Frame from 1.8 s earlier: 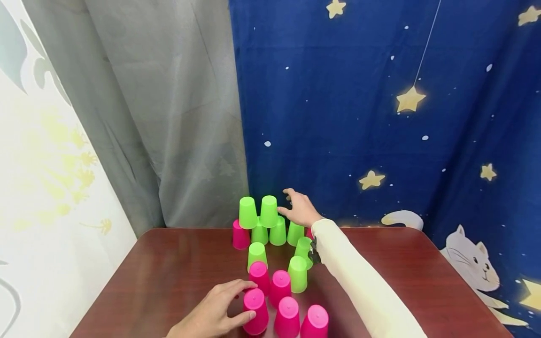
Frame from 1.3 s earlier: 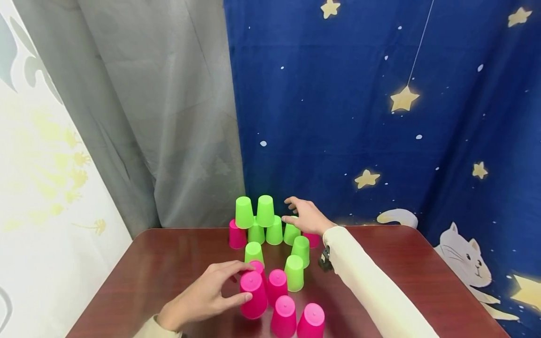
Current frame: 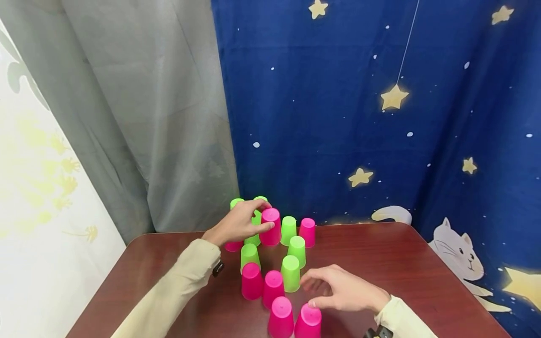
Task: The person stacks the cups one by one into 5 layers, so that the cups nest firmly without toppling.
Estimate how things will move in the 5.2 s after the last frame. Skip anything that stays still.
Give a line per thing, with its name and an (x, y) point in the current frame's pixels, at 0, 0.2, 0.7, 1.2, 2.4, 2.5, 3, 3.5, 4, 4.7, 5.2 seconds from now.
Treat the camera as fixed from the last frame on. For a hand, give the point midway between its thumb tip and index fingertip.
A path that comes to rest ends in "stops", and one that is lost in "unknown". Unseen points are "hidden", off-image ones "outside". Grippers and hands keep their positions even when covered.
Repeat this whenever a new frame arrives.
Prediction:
pink plastic cup: (270, 227) (276, 219) (279, 211) stops
pink plastic cup: (309, 322) (309, 322) (307, 322) (309, 323) (312, 317) (313, 312) (319, 278) (318, 255) (313, 229) (302, 213) (297, 211)
left hand: (267, 219) (272, 211) (274, 202) (276, 203) (268, 206) (265, 211) (250, 256) (247, 273) stops
right hand: (299, 297) (300, 310) (300, 322) (302, 326) (308, 311) (310, 304) (315, 271) (314, 247) (309, 222) (298, 205) (293, 202)

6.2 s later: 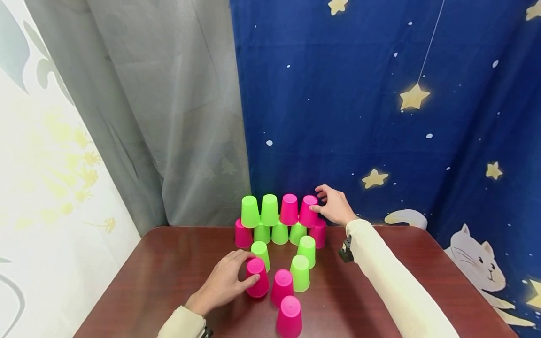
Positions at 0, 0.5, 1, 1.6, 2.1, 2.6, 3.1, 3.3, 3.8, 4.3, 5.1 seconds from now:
pink plastic cup: (257, 278) (252, 268) (248, 253) (250, 228) (256, 214) (259, 199) (259, 189) stops
left hand: (253, 269) (247, 259) (243, 244) (247, 219) (251, 203) (255, 187) (253, 177) (252, 178) (251, 177) (243, 185) (245, 234)
right hand: (308, 199) (311, 205) (303, 228) (294, 259) (293, 266) (293, 269) (293, 269) (293, 269) (293, 269) (293, 270) (291, 258)

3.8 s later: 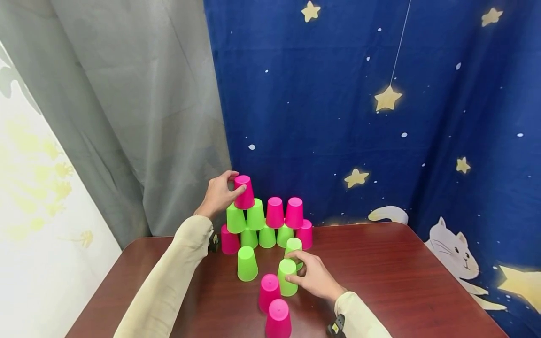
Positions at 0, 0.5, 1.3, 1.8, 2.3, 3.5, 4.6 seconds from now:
green plastic cup: (287, 278) (287, 277) (283, 267) (279, 253) (275, 238) (262, 191) (261, 189)
left hand: (236, 181) (228, 189) (232, 239) (241, 251) (244, 253) stops
right hand: (280, 271) (280, 271) (278, 260) (275, 245) (271, 230) (258, 181) (258, 179)

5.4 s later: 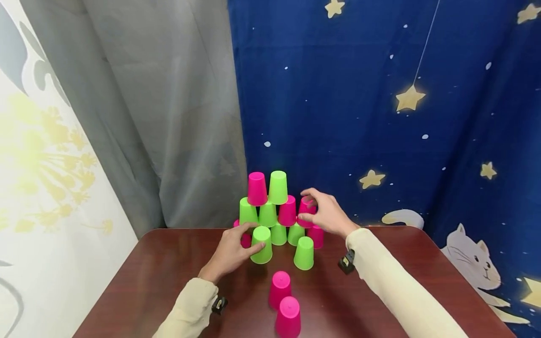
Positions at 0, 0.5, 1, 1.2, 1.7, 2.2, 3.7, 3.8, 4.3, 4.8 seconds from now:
green plastic cup: (261, 245) (279, 228) (298, 207) (303, 202) (306, 189) (303, 190) (299, 187) stops
left hand: (258, 236) (271, 219) (293, 198) (298, 190) (301, 178) (297, 179) (268, 225) (270, 240) (279, 278) (278, 282)
right hand: (295, 206) (304, 247) (303, 246) (301, 247) (300, 248) (299, 249) (298, 247) (298, 247) (295, 246) (294, 244)

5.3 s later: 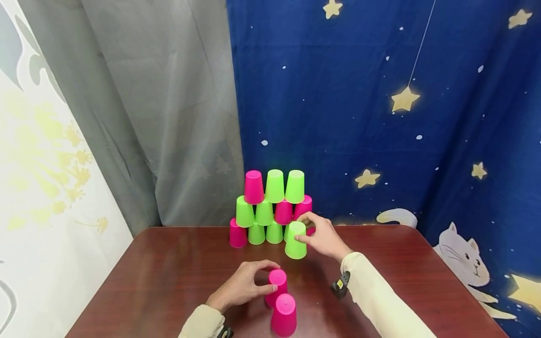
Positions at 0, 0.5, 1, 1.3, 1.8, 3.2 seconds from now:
green plastic cup: (296, 240) (296, 227) (296, 211) (293, 201) (292, 186) (288, 158)
right hand: (291, 231) (291, 218) (291, 201) (290, 190) (287, 174) (284, 145)

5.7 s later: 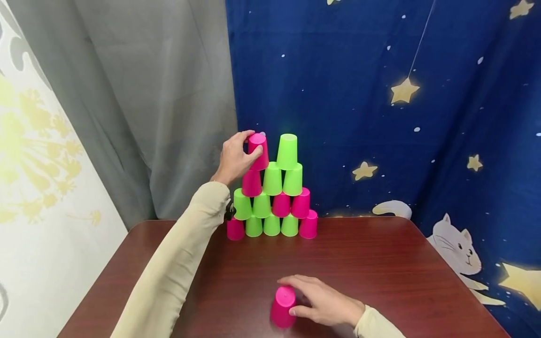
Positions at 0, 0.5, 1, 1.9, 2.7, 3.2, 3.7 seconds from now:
pink plastic cup: hidden (283, 308) (282, 308) (282, 301) (291, 254) (284, 213) (285, 186)

